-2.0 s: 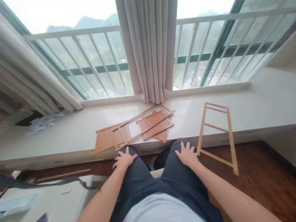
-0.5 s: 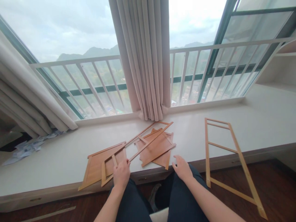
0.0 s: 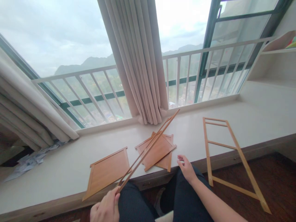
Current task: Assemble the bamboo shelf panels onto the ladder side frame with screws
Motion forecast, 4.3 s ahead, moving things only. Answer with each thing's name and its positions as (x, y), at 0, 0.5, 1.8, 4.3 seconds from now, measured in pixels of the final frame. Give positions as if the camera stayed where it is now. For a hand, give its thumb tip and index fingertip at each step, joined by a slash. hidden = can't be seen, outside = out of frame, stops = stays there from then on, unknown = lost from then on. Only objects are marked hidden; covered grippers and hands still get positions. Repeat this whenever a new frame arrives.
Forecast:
bamboo ladder side frame: (150, 147) (172, 172) (174, 142) hidden
small bamboo shelf panel: (155, 150) (155, 150) (155, 150) (131, 129)
medium bamboo shelf panel: (163, 158) (163, 158) (163, 158) (136, 136)
left hand: (116, 196)/(120, 190) (141, 201)/(147, 197) (168, 161)/(167, 159) (134, 143)/(134, 140)
right hand: (178, 160)/(177, 157) (196, 157)/(189, 155) (181, 126)/(185, 128) unknown

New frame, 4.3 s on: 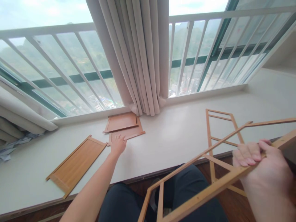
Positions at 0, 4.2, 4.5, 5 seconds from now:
left hand: (125, 139)/(125, 135) (121, 171)/(112, 176) (119, 173)/(111, 180) (118, 175)/(114, 171)

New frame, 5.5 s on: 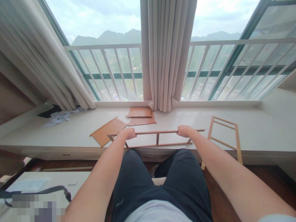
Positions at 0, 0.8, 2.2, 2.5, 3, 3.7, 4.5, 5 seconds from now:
right hand: (178, 133)/(179, 132) (177, 133)/(179, 133) (180, 136)/(184, 138) (180, 135)/(184, 138) (180, 135)/(183, 138) (179, 156)/(180, 160) (178, 154)/(177, 156) (175, 150)/(175, 151)

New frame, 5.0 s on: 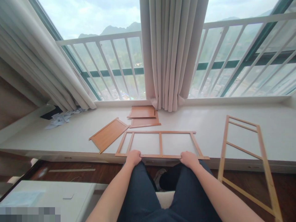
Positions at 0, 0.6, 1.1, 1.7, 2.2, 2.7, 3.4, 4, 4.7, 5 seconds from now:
bamboo ladder side frame: (160, 144) (159, 140) (159, 139) (159, 138) (159, 138) (159, 138) (159, 138) (159, 138) (159, 144) (160, 144)
left hand: (139, 157)/(139, 158) (147, 153)/(145, 145) (145, 146)/(146, 141) (144, 144)/(145, 141) (143, 144)/(145, 142) (143, 143)/(144, 142) (143, 144)/(144, 141) (142, 148)/(141, 143) (114, 159)/(114, 157) (98, 151)/(101, 154)
right hand: (183, 158)/(183, 159) (174, 151)/(175, 147) (174, 149)/(173, 142) (175, 150)/(173, 142) (175, 150)/(173, 142) (176, 150)/(172, 141) (175, 149)/(173, 142) (175, 150)/(175, 148) (180, 160)/(177, 157) (184, 157)/(182, 154)

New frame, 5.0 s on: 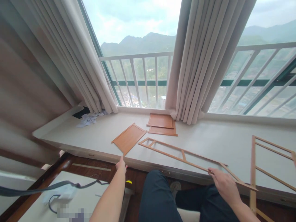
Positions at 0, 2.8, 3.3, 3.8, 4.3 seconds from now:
bamboo ladder side frame: (184, 156) (215, 175) (208, 177) (216, 186) (187, 206)
large bamboo shelf panel: (129, 139) hidden (173, 208) (181, 201) hidden
right hand: (211, 174)/(208, 170) (219, 202)/(219, 207) (205, 210)/(209, 203) outside/(195, 210) unknown

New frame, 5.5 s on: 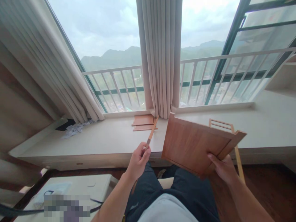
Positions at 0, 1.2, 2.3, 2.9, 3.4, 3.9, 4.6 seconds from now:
bamboo ladder side frame: (152, 134) (165, 137) (176, 135) (177, 132) (176, 128) (177, 133) (172, 132)
large bamboo shelf panel: (197, 147) (188, 171) (191, 167) (189, 163) (179, 160) (190, 165) (183, 165)
left hand: (150, 148)/(149, 152) (171, 164)/(172, 160) (192, 158)/(188, 156) (197, 153)/(191, 154) (186, 138)/(184, 142) (192, 156)/(190, 156) (182, 152)/(181, 151)
right hand: (205, 154)/(206, 151) (195, 173)/(193, 164) (197, 161)/(195, 145) (197, 157)/(196, 140) (190, 156)/(193, 138) (192, 158)/(192, 142) (186, 157)/(189, 144)

